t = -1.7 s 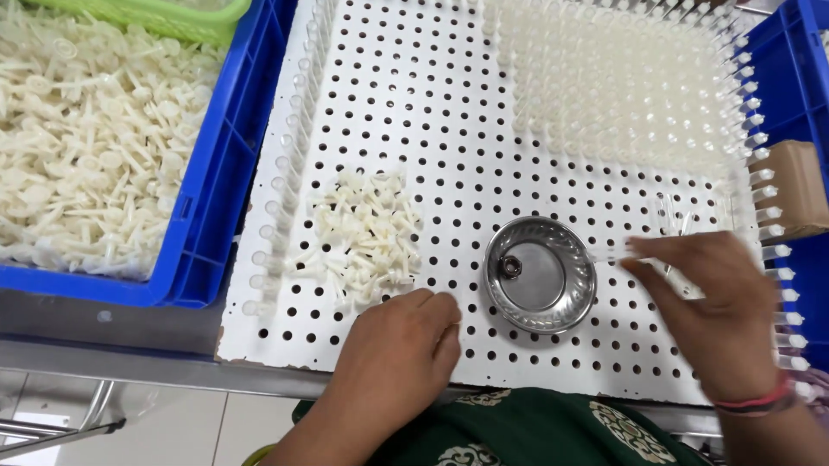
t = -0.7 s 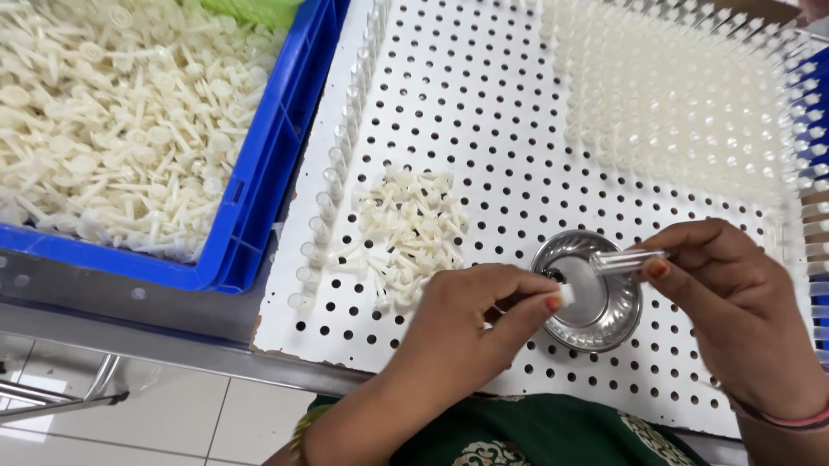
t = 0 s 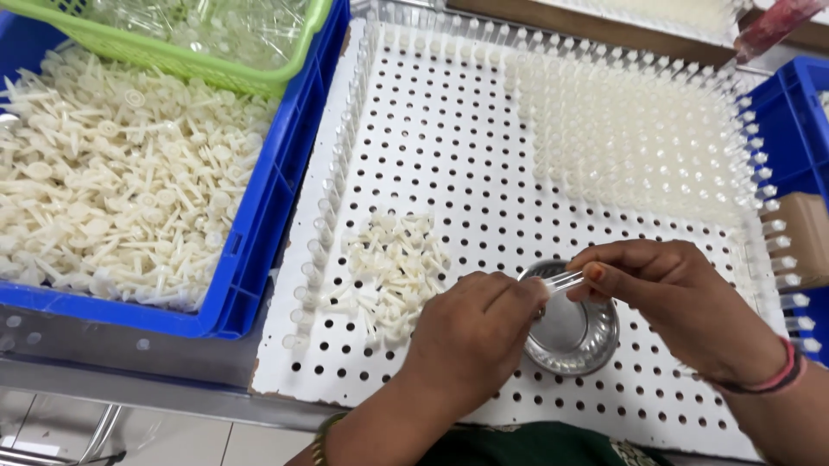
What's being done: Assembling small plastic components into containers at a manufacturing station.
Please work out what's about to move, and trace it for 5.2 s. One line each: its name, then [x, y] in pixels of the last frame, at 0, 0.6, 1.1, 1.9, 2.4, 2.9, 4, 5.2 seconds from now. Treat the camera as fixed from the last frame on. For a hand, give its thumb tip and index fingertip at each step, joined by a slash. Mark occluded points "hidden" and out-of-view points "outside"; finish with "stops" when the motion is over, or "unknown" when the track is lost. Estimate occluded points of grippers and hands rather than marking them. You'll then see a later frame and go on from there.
clear plastic tube: hidden hidden hidden [686, 258] [677, 290] [559, 300] [570, 285] hidden
white plastic applicator cap: hidden hidden hidden hidden hidden [489, 355] [548, 284] hidden
left hand: [526, 307]/[538, 285] [429, 192]/[431, 196] [418, 209]/[416, 216] [465, 381]/[466, 377] [461, 377]/[463, 373] [479, 367]/[480, 361] [533, 309]/[547, 286] [430, 224]/[430, 229]
right hand: [601, 273]/[577, 268] [559, 98]/[578, 93] [620, 122]/[632, 116] [688, 271]/[695, 251] [665, 308]/[662, 282] [576, 311]/[569, 290] [602, 274]/[576, 270] [656, 182]/[659, 175]

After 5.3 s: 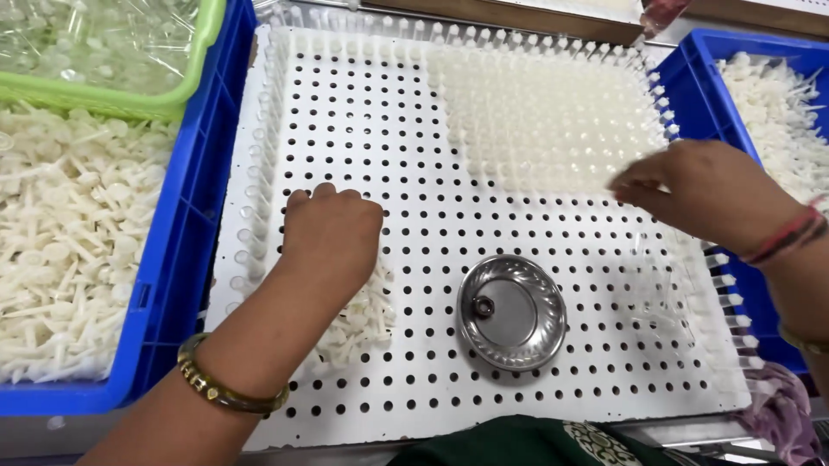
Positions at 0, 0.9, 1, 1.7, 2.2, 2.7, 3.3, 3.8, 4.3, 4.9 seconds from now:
clear plastic tube: hidden [581, 271] [572, 275] [487, 292] [521, 289] [529, 302] hidden hidden hidden hidden
white plastic applicator cap: hidden hidden hidden [435, 361] [461, 339] [511, 305] hidden hidden hidden hidden
clear plastic tube: hidden hidden hidden hidden hidden hidden hidden hidden [607, 252] [508, 297]
left hand: [352, 235]/[356, 241] [414, 393]/[413, 389] [419, 389]/[415, 384] [428, 376]/[430, 366] [450, 351]/[450, 337] [481, 339]/[494, 313] [368, 242]/[366, 214] [386, 279]/[380, 272] [376, 277]/[379, 277] [396, 311]/[388, 311]
right hand: [611, 194]/[613, 186] [591, 282]/[582, 268] [586, 281]/[575, 268] [506, 310]/[485, 290] [539, 299]/[530, 279] [566, 284]/[542, 277] [479, 124]/[492, 112] [582, 268]/[546, 254] [607, 278]/[602, 234] [526, 304]/[524, 279]

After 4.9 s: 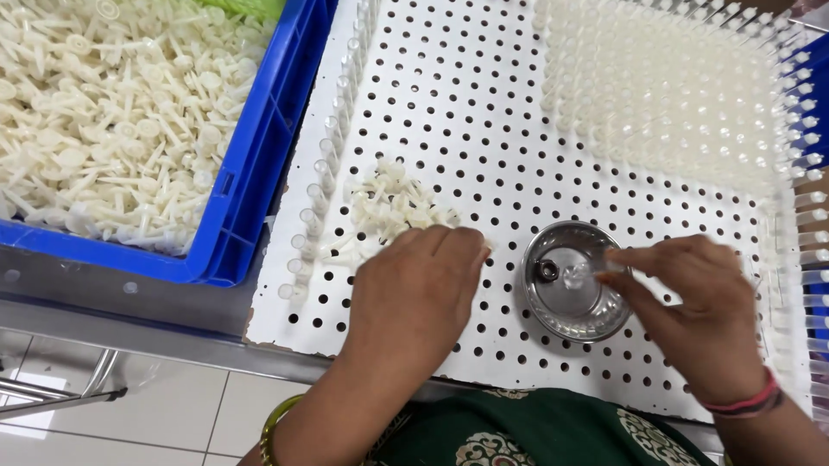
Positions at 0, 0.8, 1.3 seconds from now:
clear plastic tube: [587, 272] [621, 260] [627, 282]
white plastic applicator cap: [488, 246] [547, 272] [600, 285]
left hand: [481, 255]/[473, 253] [532, 285]/[529, 265] [578, 310]/[594, 283]
right hand: [605, 283]/[612, 257] [648, 269]/[643, 246] [661, 281]/[636, 265]

